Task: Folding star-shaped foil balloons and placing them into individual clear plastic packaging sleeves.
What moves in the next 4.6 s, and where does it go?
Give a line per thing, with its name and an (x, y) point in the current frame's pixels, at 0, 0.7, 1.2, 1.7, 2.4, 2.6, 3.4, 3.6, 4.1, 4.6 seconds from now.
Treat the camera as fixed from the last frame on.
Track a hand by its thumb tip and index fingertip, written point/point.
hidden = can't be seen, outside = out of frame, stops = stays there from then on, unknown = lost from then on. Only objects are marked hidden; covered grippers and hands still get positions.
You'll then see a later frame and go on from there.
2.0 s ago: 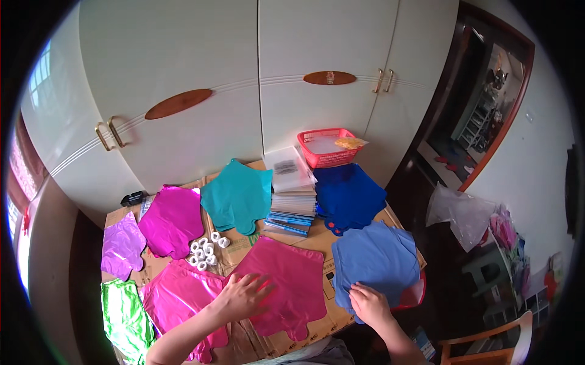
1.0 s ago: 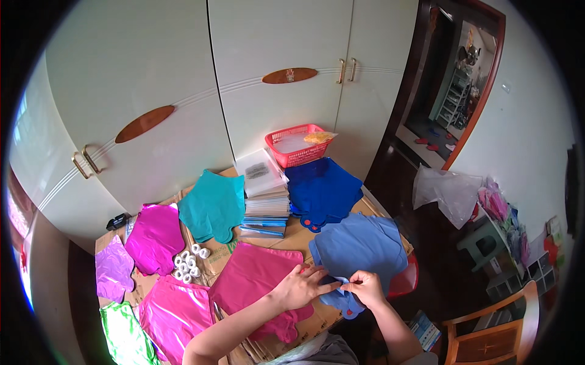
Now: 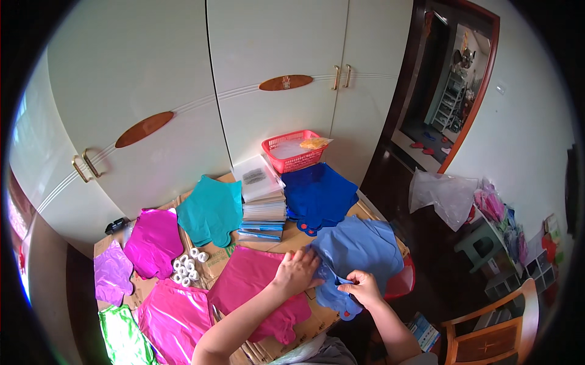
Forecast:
light blue star foil balloon: (356, 251) (355, 252) (357, 253) (358, 252) (454, 199) (382, 175) (322, 193) stops
left hand: (321, 281)/(317, 255) (319, 288)/(332, 279) (323, 267)/(314, 262) (324, 262)/(312, 234) (323, 264)/(310, 235) (324, 263)/(313, 237) (282, 221)/(278, 212) (283, 220)/(279, 211) (296, 208)/(298, 207) (291, 204)/(294, 203)
right hand: (337, 287)/(345, 284) (336, 288)/(343, 285) (338, 285)/(342, 285) (378, 262)/(379, 261) (433, 189)/(435, 183) (345, 185)/(342, 183) (304, 210)/(303, 207) (303, 206)/(303, 204) (304, 215)/(305, 206) (303, 231)/(313, 208)

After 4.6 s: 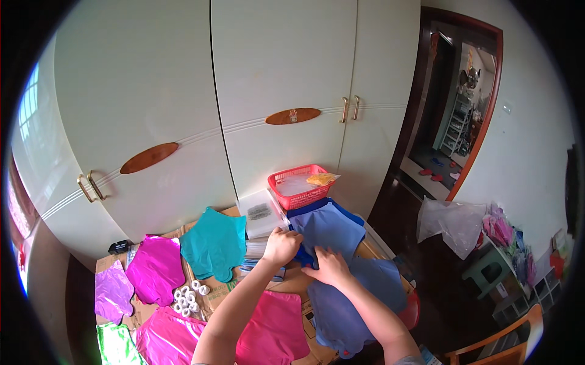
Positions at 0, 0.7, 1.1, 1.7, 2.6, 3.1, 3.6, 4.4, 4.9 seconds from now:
light blue star foil balloon: (329, 233) (328, 226) (327, 231) (334, 223) (268, 191) (220, 240) (228, 232) (228, 232) (233, 224)
dark blue star foil balloon: (324, 227) (322, 227) (321, 230) (316, 233) (274, 171) (221, 230) (224, 225) (222, 227) (221, 221)
teal star foil balloon: (214, 244) (214, 244) (214, 244) (214, 244) (214, 244) (214, 244) (214, 244) (217, 256) (215, 249)
left hand: (296, 242)/(298, 241) (295, 238)/(299, 232) (286, 244)/(289, 239) (299, 253)/(302, 247) (221, 243)/(217, 237) (176, 277)/(175, 272) (210, 267)/(209, 260) (201, 270)/(204, 265) (208, 264)/(207, 265)
right hand: (307, 269)/(318, 246) (306, 253)/(306, 247) (300, 249)/(305, 248) (322, 232)/(325, 230) (232, 216)/(235, 217) (207, 271)/(213, 267) (213, 258)/(216, 255) (214, 253)/(218, 254) (216, 243)/(217, 240)

